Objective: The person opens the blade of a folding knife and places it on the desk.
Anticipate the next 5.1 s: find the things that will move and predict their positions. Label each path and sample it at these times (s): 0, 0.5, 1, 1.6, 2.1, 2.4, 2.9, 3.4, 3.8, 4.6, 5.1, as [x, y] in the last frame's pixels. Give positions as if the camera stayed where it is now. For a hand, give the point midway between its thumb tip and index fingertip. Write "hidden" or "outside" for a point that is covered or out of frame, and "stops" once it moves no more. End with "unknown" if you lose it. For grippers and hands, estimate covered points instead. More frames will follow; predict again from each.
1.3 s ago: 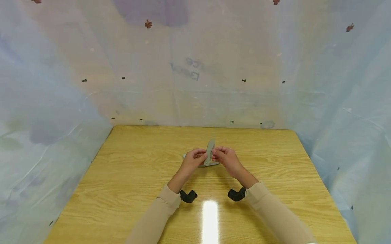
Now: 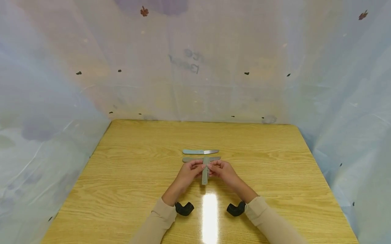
gray folding knife: [205, 171] [205, 172] [205, 173] [205, 173] [204, 174] [203, 174] [200, 171] [199, 169] [199, 167] [198, 163] [198, 160]
left hand: [202, 164] [201, 165] [202, 166] [202, 166] [200, 166] [198, 165] [194, 164] [192, 162] [190, 161] [187, 159] [186, 158]
right hand: [206, 167] [207, 168] [208, 168] [208, 168] [210, 169] [211, 168] [212, 167] [214, 165] stops

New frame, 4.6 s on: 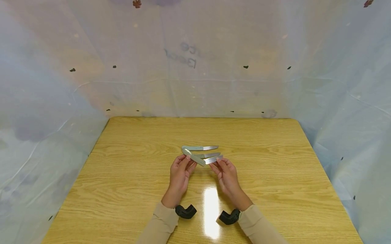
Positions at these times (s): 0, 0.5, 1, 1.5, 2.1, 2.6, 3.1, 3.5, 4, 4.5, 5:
gray folding knife: [197, 160] [197, 158] [197, 156] [198, 156] [198, 154] [198, 149] [200, 141] stops
left hand: [186, 156] [184, 156] [184, 156] [184, 156] [183, 153] [179, 148] [178, 141] stops
right hand: [215, 160] [215, 159] [214, 159] [214, 159] [216, 158] [218, 151] [219, 142] [217, 139] stops

